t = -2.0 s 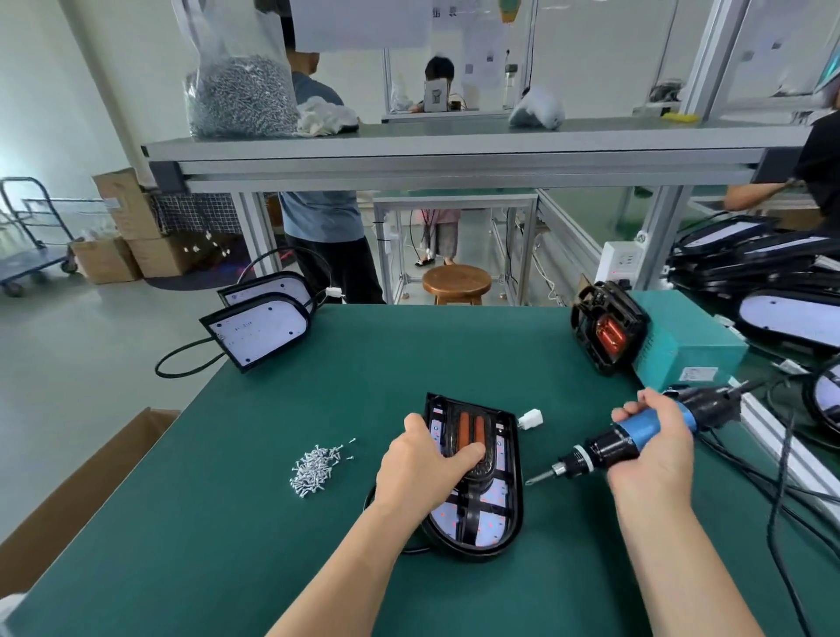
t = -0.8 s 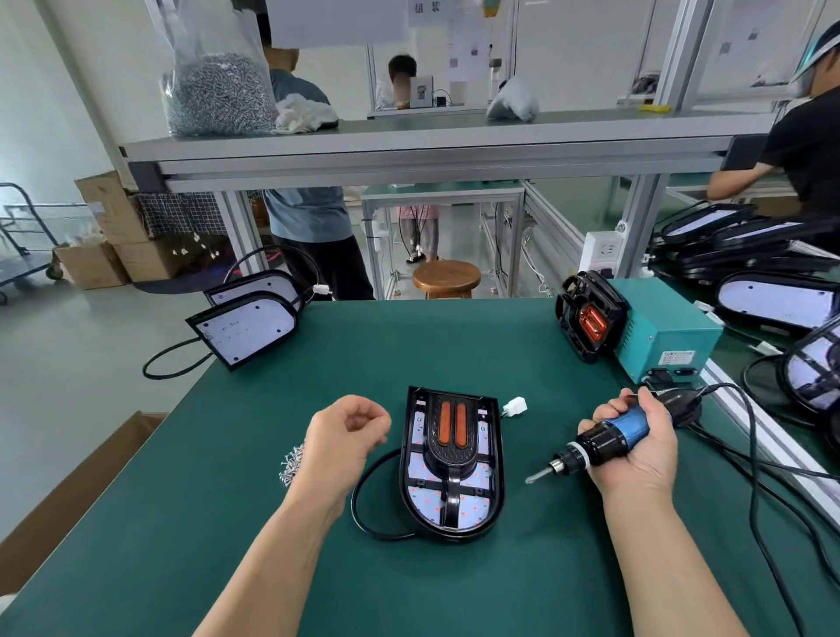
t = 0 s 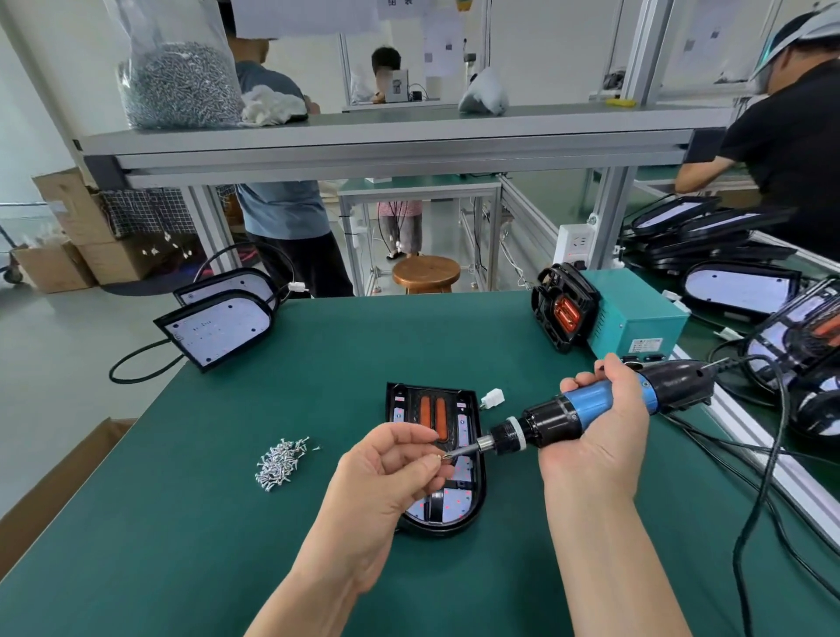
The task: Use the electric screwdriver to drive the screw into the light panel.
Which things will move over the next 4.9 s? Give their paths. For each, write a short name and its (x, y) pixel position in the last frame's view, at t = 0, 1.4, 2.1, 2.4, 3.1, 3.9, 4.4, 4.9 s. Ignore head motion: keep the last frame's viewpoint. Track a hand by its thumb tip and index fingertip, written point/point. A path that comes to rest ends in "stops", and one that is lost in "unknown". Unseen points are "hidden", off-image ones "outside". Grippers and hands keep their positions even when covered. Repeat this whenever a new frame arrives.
blue and black electric screwdriver: (581, 408) (590, 410) (544, 367) (538, 365) (522, 362) (577, 363) (596, 428) (592, 428)
small silver screw: (442, 457) (451, 458) (470, 476) (468, 477) hidden hidden hidden hidden
left hand: (431, 464)/(432, 441) (447, 475)/(445, 430) (445, 445)/(401, 443) (445, 443)/(400, 443) (445, 443)/(403, 439) (450, 445)/(404, 443) (319, 423)/(332, 427) (308, 432)/(318, 436)
right hand: (596, 352)/(598, 373) (600, 358)/(608, 373) (520, 339)/(528, 342) (512, 338)/(521, 340) (491, 346)/(507, 348) (559, 320)/(568, 322) (616, 376)/(600, 391) (608, 378)/(597, 394)

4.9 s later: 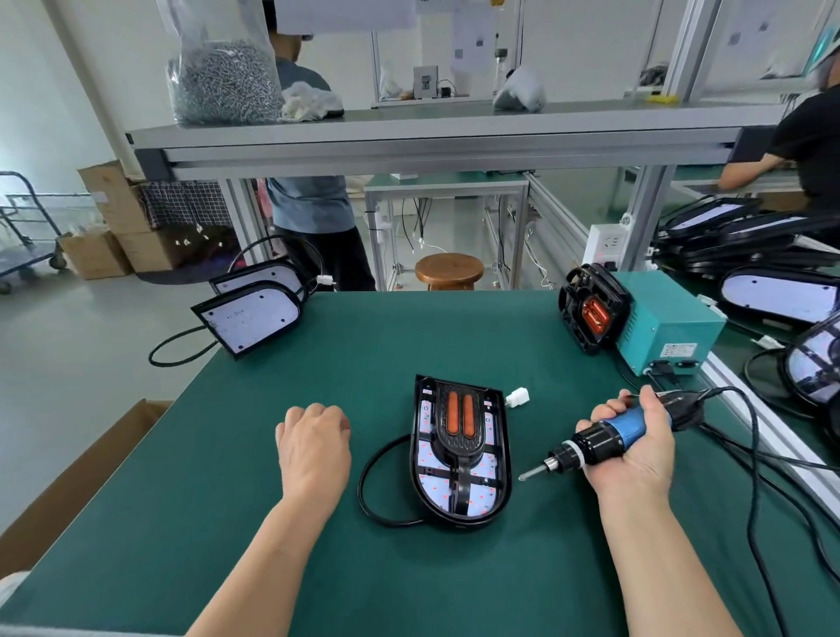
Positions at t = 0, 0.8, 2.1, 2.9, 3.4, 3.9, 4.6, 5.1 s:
blue and black electric screwdriver: (619, 431) (590, 385) (580, 371) (510, 355) (487, 347) (478, 356) (576, 369) (616, 434)
small silver screw: hidden (466, 433) (452, 439) (436, 462) (431, 465) hidden hidden hidden
left hand: (336, 420)/(344, 425) (469, 444)/(467, 433) (461, 465)/(395, 408) (476, 486)/(437, 449) (475, 483)/(418, 423) (474, 485)/(420, 421) (482, 490)/(448, 443) (325, 416)/(327, 413)
right hand: (639, 382)/(627, 396) (607, 328)/(608, 344) (584, 323)/(591, 336) (488, 318)/(500, 327) (452, 328)/(468, 339) (442, 334)/(450, 326) (565, 325)/(572, 330) (632, 387)/(622, 395)

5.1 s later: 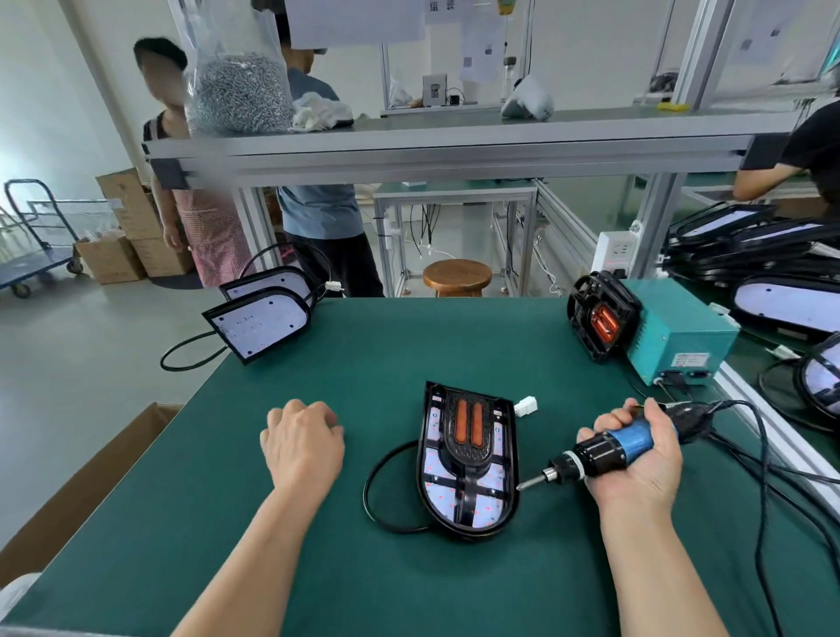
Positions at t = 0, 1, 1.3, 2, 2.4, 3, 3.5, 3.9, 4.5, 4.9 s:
blue and black electric screwdriver: (625, 444) (605, 405) (600, 384) (608, 387) (601, 394) (574, 334) (516, 305) (501, 300) (486, 296) (490, 297)
small silver screw: hidden (453, 435) (466, 438) (475, 441) (469, 439) (458, 403) (440, 394) stops
left hand: (331, 422)/(332, 419) (446, 443)/(453, 433) (467, 452)/(476, 441) (470, 450)/(476, 440) (468, 448)/(458, 412) (468, 422)/(432, 411) (467, 430)/(452, 413) stops
right hand: (641, 396)/(630, 405) (624, 351)/(621, 364) (615, 326)/(616, 340) (616, 331)/(621, 344) (607, 345)/(612, 361) (567, 293)/(578, 303) (500, 276)/(513, 285) (482, 273)/(493, 282) (461, 272)/(474, 281) (462, 277)/(474, 279)

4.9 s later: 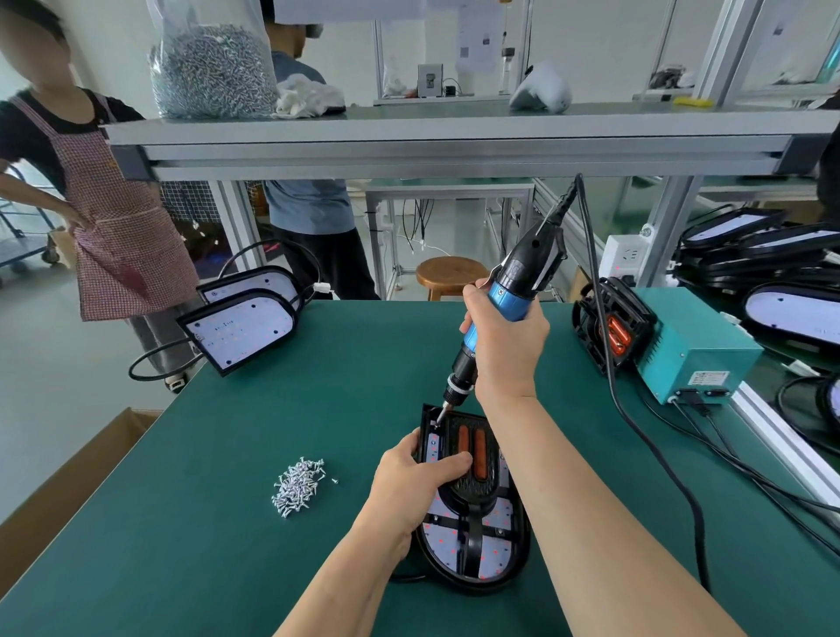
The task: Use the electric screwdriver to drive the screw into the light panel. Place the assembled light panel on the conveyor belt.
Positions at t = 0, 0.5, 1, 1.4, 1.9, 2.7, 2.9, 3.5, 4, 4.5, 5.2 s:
blue and black electric screwdriver: (499, 313) (484, 314) (477, 320) (566, 309) (636, 445) (620, 465) (623, 467) (631, 474) stops
assembled light panel with orange strips: (472, 495) (470, 496) (471, 497) (470, 493) (467, 493) (468, 494) (470, 493) (464, 495) (456, 490) (438, 441) (538, 404)
left hand: (473, 463)/(456, 440) (469, 463)/(458, 445) (467, 464)/(458, 448) (469, 462)/(453, 448) (470, 460)/(452, 458) (467, 452)/(439, 464) (464, 450)/(415, 460) (465, 470)/(421, 477) (462, 473)/(428, 469) (421, 436)/(416, 436) (406, 456)/(427, 463)
right hand: (467, 290)/(481, 292) (452, 302)/(467, 304) (439, 310)/(448, 308) (533, 269)/(546, 272) (613, 391)/(624, 404) (615, 425)/(645, 436) (625, 434)/(662, 430) (554, 455)/(511, 393) (535, 465)/(528, 452) (458, 467)/(457, 467) (548, 438)/(552, 436)

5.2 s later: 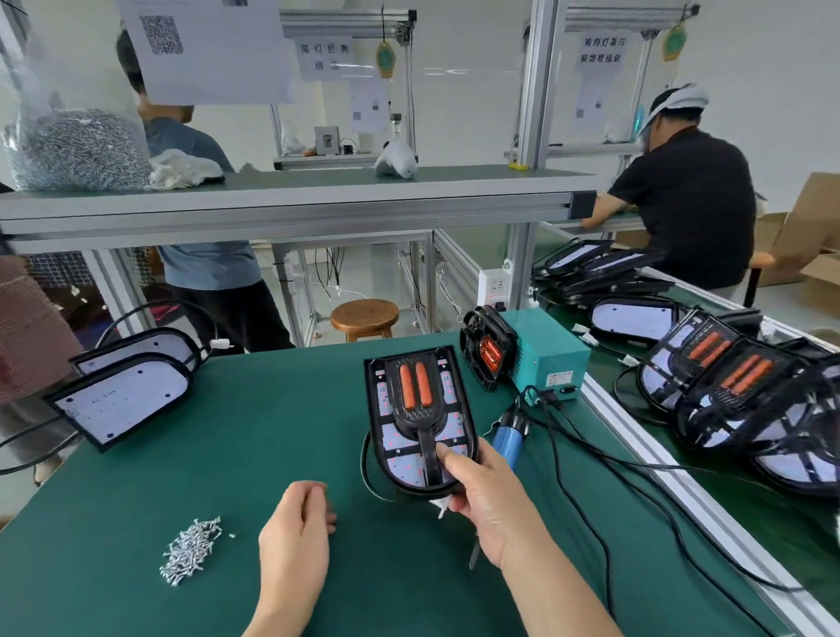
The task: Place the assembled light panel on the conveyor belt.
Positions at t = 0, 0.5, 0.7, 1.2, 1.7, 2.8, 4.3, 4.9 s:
assembled light panel with orange strips: (420, 419) (621, 370) (680, 371) (707, 378) (704, 364) (683, 362) (592, 355) (592, 355)
left hand: (312, 492)/(332, 494) (321, 492)/(333, 491) (321, 492)/(335, 492) (324, 494)/(336, 490) (323, 493)/(335, 491) (329, 493)/(339, 491) (319, 483)/(329, 481) unknown
right hand: (432, 448)/(435, 445) (587, 402)/(589, 400) (648, 402)/(653, 400) (664, 403)/(687, 415) (665, 392)/(699, 406) (653, 402)/(677, 410) (375, 492)/(369, 463) unknown

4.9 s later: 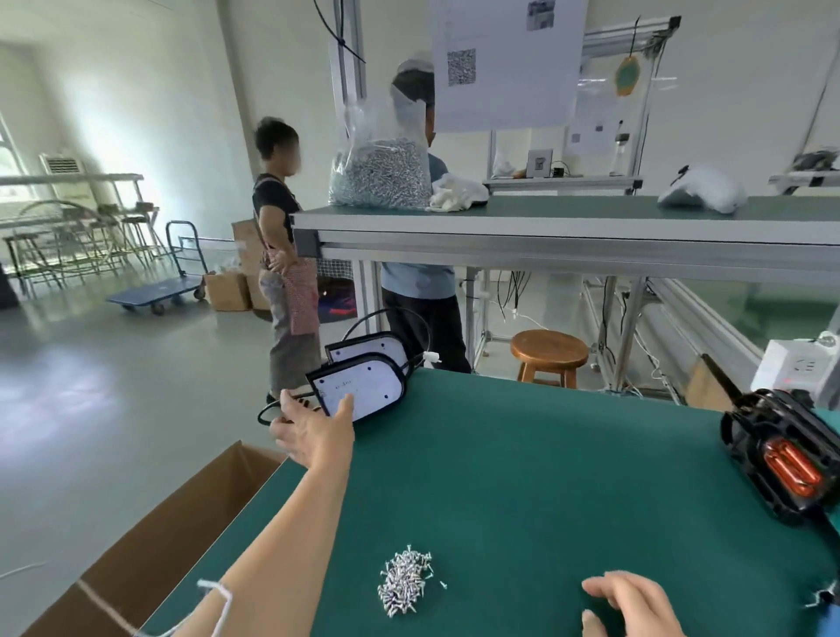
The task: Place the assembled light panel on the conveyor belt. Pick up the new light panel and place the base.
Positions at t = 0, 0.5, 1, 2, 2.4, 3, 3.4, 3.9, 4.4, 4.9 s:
white LED panel in black housing: (358, 387) hidden hidden (573, 617) (580, 590) (563, 631) (575, 632) (575, 636) (575, 636) outside
black base frame with orange strips: (782, 462) (782, 462) (782, 462) (782, 462) (782, 462) (782, 462) (768, 455) (765, 479) (750, 444) (582, 585)

